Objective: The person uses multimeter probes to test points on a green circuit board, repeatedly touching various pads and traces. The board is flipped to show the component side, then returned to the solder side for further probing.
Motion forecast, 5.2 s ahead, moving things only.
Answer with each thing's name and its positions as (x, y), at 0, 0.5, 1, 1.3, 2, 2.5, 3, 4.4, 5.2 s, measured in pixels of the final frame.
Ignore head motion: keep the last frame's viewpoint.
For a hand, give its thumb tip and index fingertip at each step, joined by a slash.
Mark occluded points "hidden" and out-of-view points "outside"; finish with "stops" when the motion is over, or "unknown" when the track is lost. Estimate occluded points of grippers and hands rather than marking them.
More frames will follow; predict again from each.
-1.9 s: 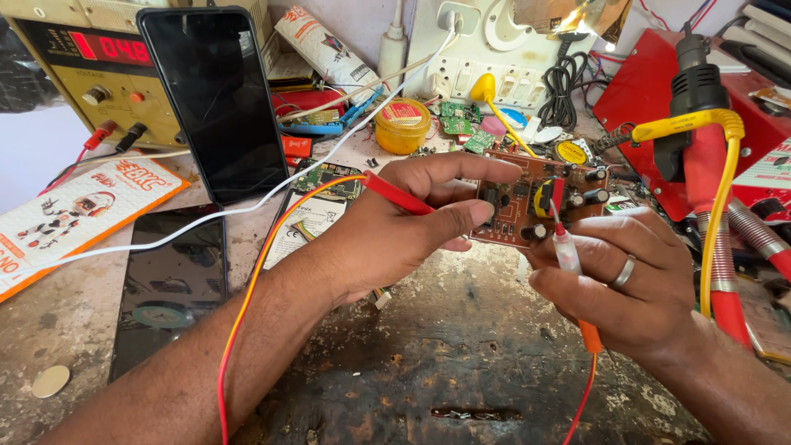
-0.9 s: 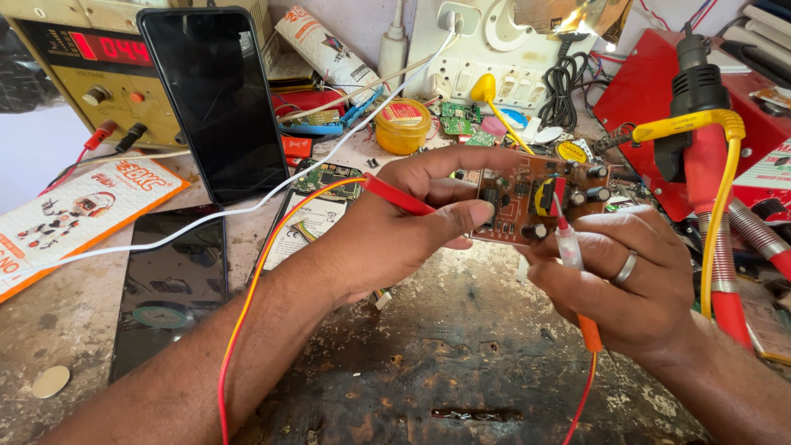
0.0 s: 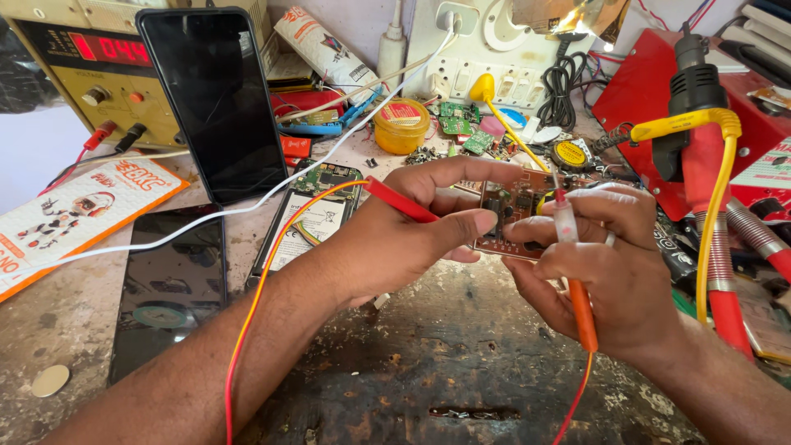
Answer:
green and brown circuit board: (529, 215) (533, 214) (527, 221) (535, 224) (547, 237) (546, 232) (553, 196) (542, 153) (534, 166)
red test probe: (402, 200) (397, 195) (398, 189) (404, 200) (403, 220) (403, 223) (389, 213) (383, 203) (377, 195)
orange test probe with LED: (575, 276) (596, 273) (623, 265) (614, 277) (647, 295) (635, 286) (680, 288) (596, 294) (571, 299)
left hand: (491, 224)/(523, 178) (491, 215)/(514, 175) (488, 209)/(499, 198) (504, 226)/(509, 198) (500, 265)/(531, 205) (496, 268)/(530, 203) (484, 241)/(514, 168) (475, 209)/(501, 134) (474, 204)/(493, 143)
right hand: (512, 259)/(544, 262) (512, 257)/(566, 256) (530, 248)/(594, 237) (524, 255)/(587, 249) (517, 289)/(611, 283) (517, 290)/(607, 288) (583, 286)/(617, 221) (546, 255)/(574, 252) (527, 272)/(545, 264)

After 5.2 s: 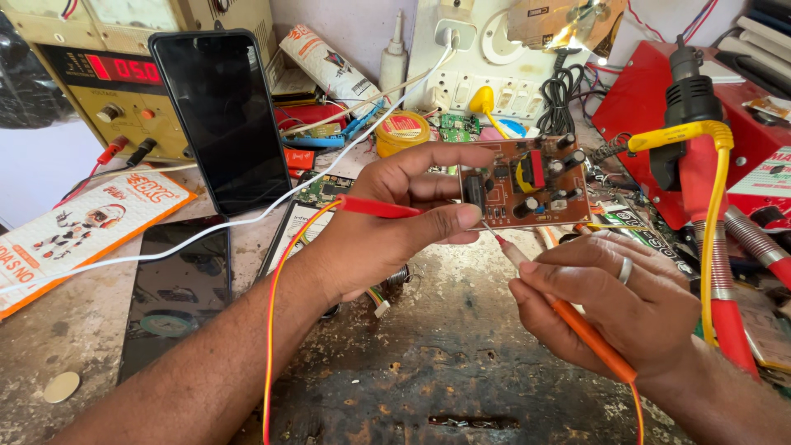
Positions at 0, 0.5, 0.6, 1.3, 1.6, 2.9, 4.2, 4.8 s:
green and brown circuit board: (524, 183) (500, 227) (496, 237) (508, 262) (495, 277) (491, 283) stops
red test probe: (379, 208) (403, 186) (410, 185) (407, 213) (408, 213) (407, 229) (415, 234) (408, 243)
orange test probe with LED: (564, 308) (580, 261) (579, 253) (587, 247) (564, 253) (587, 239) (570, 256) (571, 261)
left hand: (471, 217)/(489, 158) (469, 191)/(471, 217) (470, 192)/(466, 223) (477, 219)/(483, 222) (464, 208)/(462, 209) (450, 270)/(448, 259) (450, 268)/(445, 257) (444, 286)/(439, 275)
right hand: (522, 281)/(538, 274) (518, 248)/(534, 221) (525, 238)/(532, 213) (531, 243)/(528, 219) (515, 259)/(509, 244) (529, 257)/(524, 249) (518, 267)/(513, 250) (514, 271)/(512, 258)

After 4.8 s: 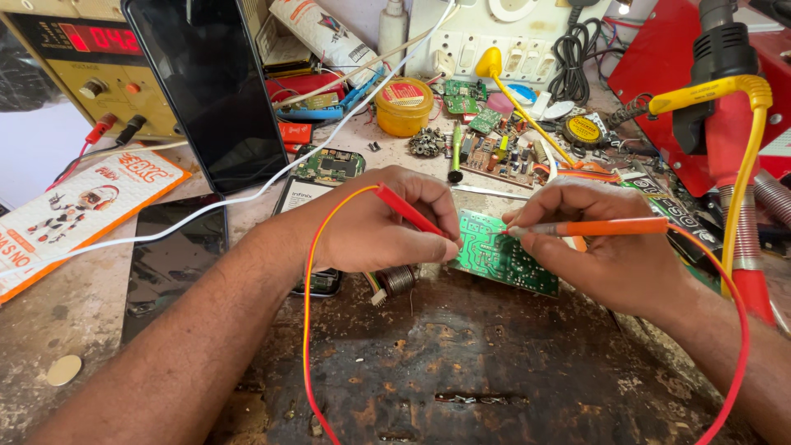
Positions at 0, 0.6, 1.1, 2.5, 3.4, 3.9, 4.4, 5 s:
orange test probe with LED: (587, 229) (567, 245) (564, 242) (562, 243) (563, 242) (572, 231) (560, 232) (557, 236)
left hand: (451, 257)/(446, 246) (439, 265)/(440, 255) (437, 264)/(437, 252) (445, 261)/(438, 248) stops
right hand: (526, 241)/(524, 227) (515, 257)/(518, 242) (515, 252)/(514, 236) (517, 253)/(517, 239) (520, 252)/(515, 233) (521, 241)/(522, 227) (516, 244)/(517, 229) (511, 243)/(519, 230)

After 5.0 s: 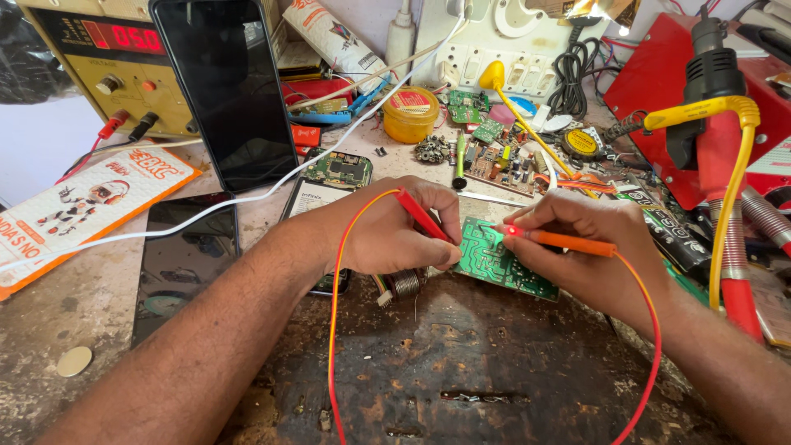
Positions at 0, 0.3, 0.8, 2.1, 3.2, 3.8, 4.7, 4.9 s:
orange test probe with LED: (557, 240) (577, 229) (580, 231) (582, 231) (596, 216) (607, 202) stops
right hand: (514, 246)/(521, 234) (522, 237)/(536, 231) (534, 242)/(544, 233) (534, 240)/(544, 236) (543, 234)/(546, 223) (555, 223)/(549, 212) stops

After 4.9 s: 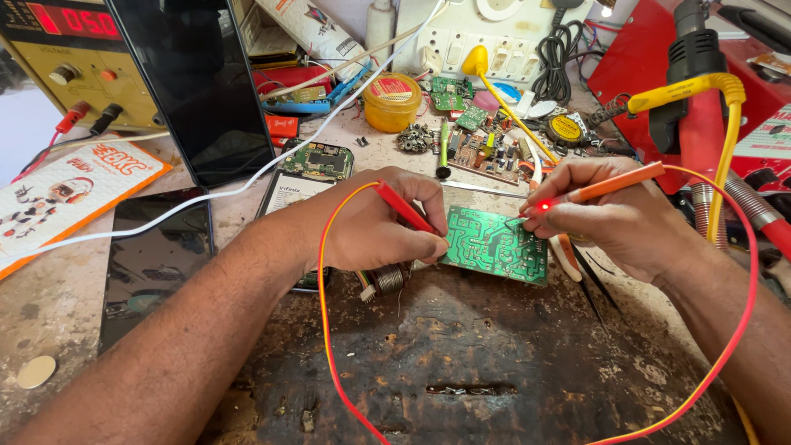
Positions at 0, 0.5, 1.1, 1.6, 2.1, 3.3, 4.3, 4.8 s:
orange test probe with LED: (595, 189) (587, 195) (582, 200) (580, 201) (593, 185) (595, 195) (583, 200) (589, 192)
right hand: (540, 218)/(538, 204) (533, 225)/(528, 214) (534, 229)/(522, 219) (529, 228)/(519, 220) (547, 219)/(537, 214) (552, 231)/(536, 218) (534, 234)/(522, 218) (541, 230)/(531, 219)

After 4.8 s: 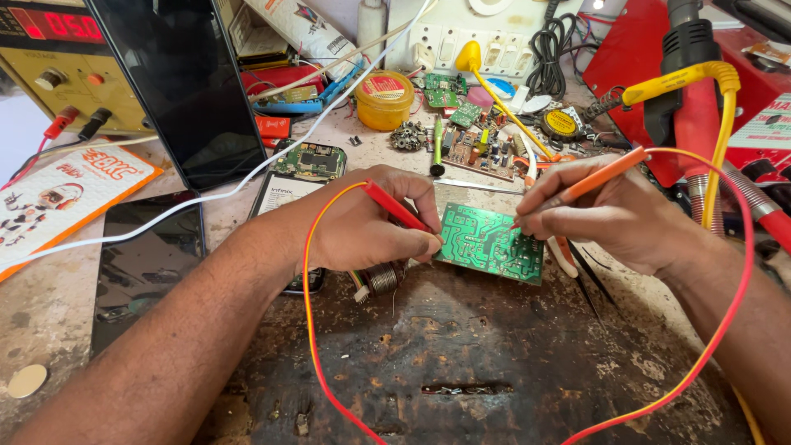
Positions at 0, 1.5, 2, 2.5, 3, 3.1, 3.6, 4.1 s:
orange test probe with LED: (581, 187) (573, 203) (573, 204) (572, 200) (573, 204) stops
right hand: (534, 226)/(524, 215) (524, 237)/(510, 224) (523, 237)/(510, 222) (525, 231)/(512, 220) (526, 237)/(511, 227) (524, 239)/(509, 226) stops

